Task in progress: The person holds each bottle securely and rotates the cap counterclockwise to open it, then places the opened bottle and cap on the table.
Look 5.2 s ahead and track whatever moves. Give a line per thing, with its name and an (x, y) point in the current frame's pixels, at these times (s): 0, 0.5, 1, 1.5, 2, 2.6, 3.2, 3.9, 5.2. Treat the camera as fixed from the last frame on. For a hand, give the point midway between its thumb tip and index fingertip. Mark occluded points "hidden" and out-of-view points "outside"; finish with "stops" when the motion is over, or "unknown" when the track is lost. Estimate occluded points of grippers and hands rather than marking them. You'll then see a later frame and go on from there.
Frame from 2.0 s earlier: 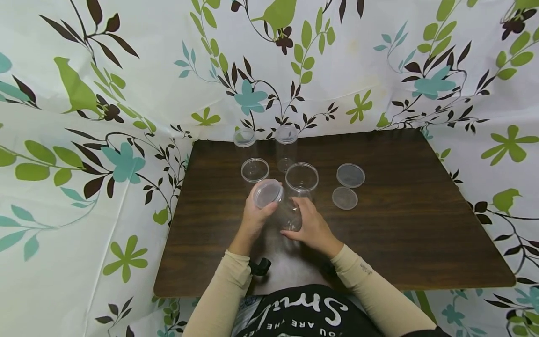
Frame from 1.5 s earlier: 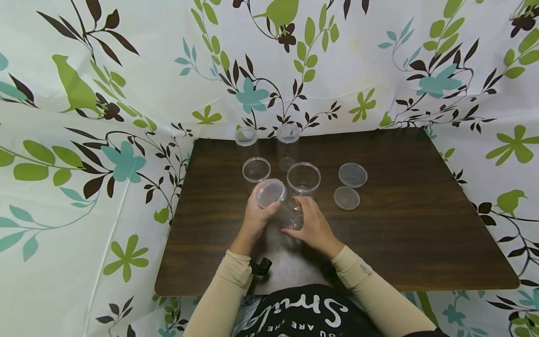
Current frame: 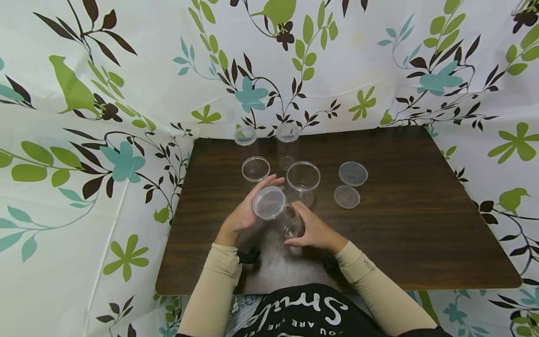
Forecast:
clear plastic jar: (283, 219) (284, 207) (288, 205) (284, 225) (283, 210) (287, 206) (283, 217) (285, 206) (283, 205)
translucent round jar lid: (269, 202) (270, 191) (276, 187) (269, 204) (269, 194) (278, 187) (270, 199) (271, 191) (267, 189)
left hand: (262, 199) (274, 189) (273, 189) (269, 204) (272, 191) (265, 191) (276, 199) (275, 188) (270, 187)
right hand: (282, 227) (285, 216) (289, 214) (284, 231) (286, 217) (287, 215) (284, 225) (291, 213) (288, 214)

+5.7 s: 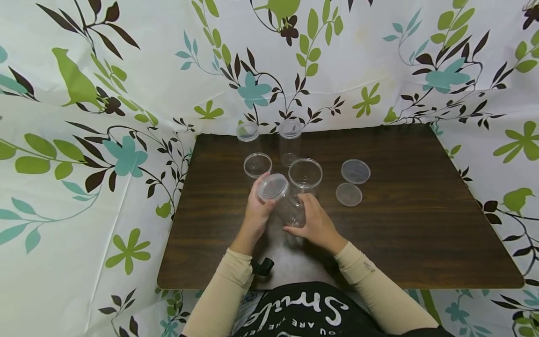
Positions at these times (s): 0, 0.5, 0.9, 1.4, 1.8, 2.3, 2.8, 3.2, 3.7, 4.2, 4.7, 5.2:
clear plastic jar: (286, 204) (287, 226) (286, 204) (288, 203) (300, 195) (335, 167) (343, 150) (336, 154) stops
translucent round jar lid: (273, 186) (272, 202) (271, 186) (263, 181) (248, 185) (243, 191) (240, 191) (237, 193) (238, 195) (222, 194) (228, 195) (233, 199)
left hand: (269, 187) (275, 206) (276, 185) (267, 178) (250, 184) (245, 190) (241, 191) (239, 192) (239, 194) (223, 190) (227, 193) (232, 199)
right hand: (287, 215) (287, 234) (288, 215) (290, 213) (299, 206) (329, 178) (338, 154) (332, 157) (330, 163) stops

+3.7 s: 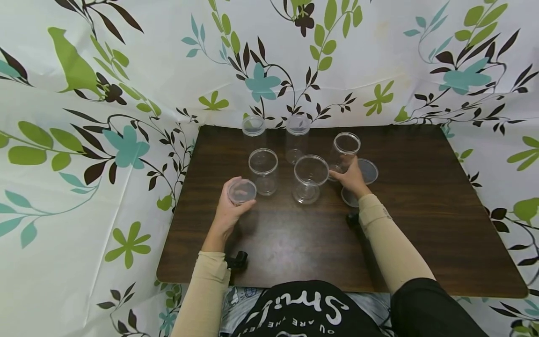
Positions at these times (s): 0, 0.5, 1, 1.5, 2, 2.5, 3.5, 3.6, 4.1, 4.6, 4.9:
translucent round jar lid: (242, 192) (226, 190) (231, 190) (236, 194) stops
clear plastic jar: (255, 139) (255, 139) (255, 139) (255, 139) (255, 139) (255, 139) (250, 137) (244, 135) (217, 159) (216, 177) (246, 190)
translucent round jar lid: (253, 124) (253, 124) (253, 124) (253, 124) (253, 124) (253, 124) (247, 123) (242, 121) (211, 139) (209, 157) (244, 170)
left hand: (244, 191) (227, 187) (230, 189) (235, 195) (225, 175) (240, 149) (246, 146) (244, 144) (216, 161) (218, 183) (245, 194)
right hand: (337, 163) (337, 163) (338, 163) (337, 163) (337, 163) (337, 164) (337, 165) (339, 165) (344, 163) (358, 155) (312, 176)

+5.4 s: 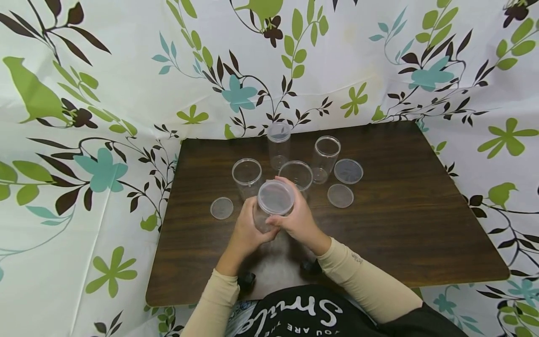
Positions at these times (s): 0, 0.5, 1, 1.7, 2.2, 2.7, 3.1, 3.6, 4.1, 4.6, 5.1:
clear plastic jar: (270, 212) (274, 215) (280, 231) (268, 213) (275, 217) (278, 229) (276, 229) (264, 215) (267, 215) (273, 225) (273, 224)
translucent round jar lid: (276, 197) (281, 199) (285, 213) (270, 195) (279, 200) (281, 210) (280, 210) (265, 195) (268, 197) (277, 208) (278, 206)
left hand: (269, 216) (272, 220) (283, 236) (269, 216) (275, 219) (280, 231) (278, 229) (264, 217) (267, 217) (274, 226) (275, 226)
right hand: (269, 198) (270, 200) (274, 218) (277, 202) (272, 201) (271, 214) (275, 208) (279, 201) (271, 205) (267, 213) (274, 207)

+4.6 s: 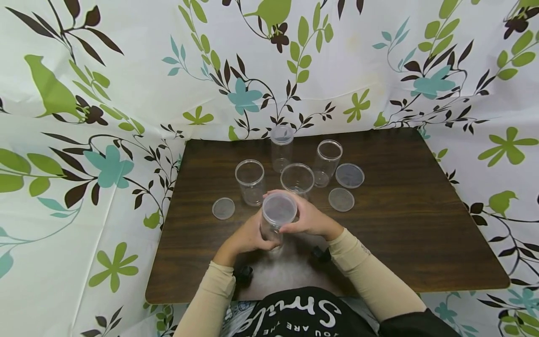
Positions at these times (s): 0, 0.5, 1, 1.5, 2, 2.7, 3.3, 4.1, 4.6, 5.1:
clear plastic jar: (275, 226) (275, 225) (268, 215) (272, 218) (278, 227) (268, 216) (270, 218) (276, 227) (265, 218) (266, 217)
translucent round jar lid: (280, 208) (280, 206) (270, 196) (277, 201) (284, 209) (270, 197) (273, 201) (282, 208) (265, 197) (267, 199)
left hand: (276, 226) (277, 226) (267, 218) (272, 221) (279, 228) (268, 219) (269, 221) (278, 228) (265, 221) (266, 220)
right hand: (269, 213) (276, 207) (284, 206) (278, 204) (276, 208) (281, 201) (276, 207) (278, 207) (285, 208) (276, 211)

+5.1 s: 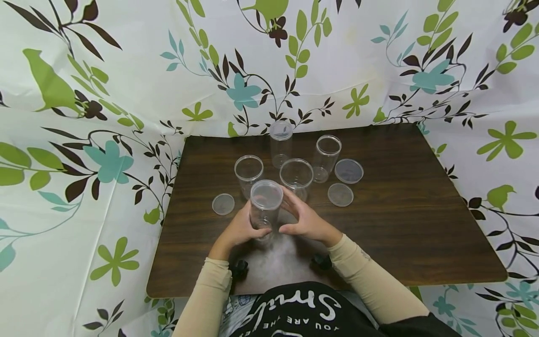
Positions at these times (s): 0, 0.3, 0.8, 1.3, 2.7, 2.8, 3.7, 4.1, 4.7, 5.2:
clear plastic jar: (265, 213) (269, 217) (275, 224) (267, 215) (277, 226) (276, 225) (264, 213) (271, 220) (274, 227) (275, 227)
translucent round jar lid: (266, 194) (273, 201) (280, 206) (268, 198) (283, 208) (280, 206) (266, 194) (276, 204) (277, 210) (282, 206)
left hand: (265, 215) (269, 219) (276, 225) (268, 218) (279, 225) (277, 224) (264, 215) (273, 220) (276, 229) (277, 230)

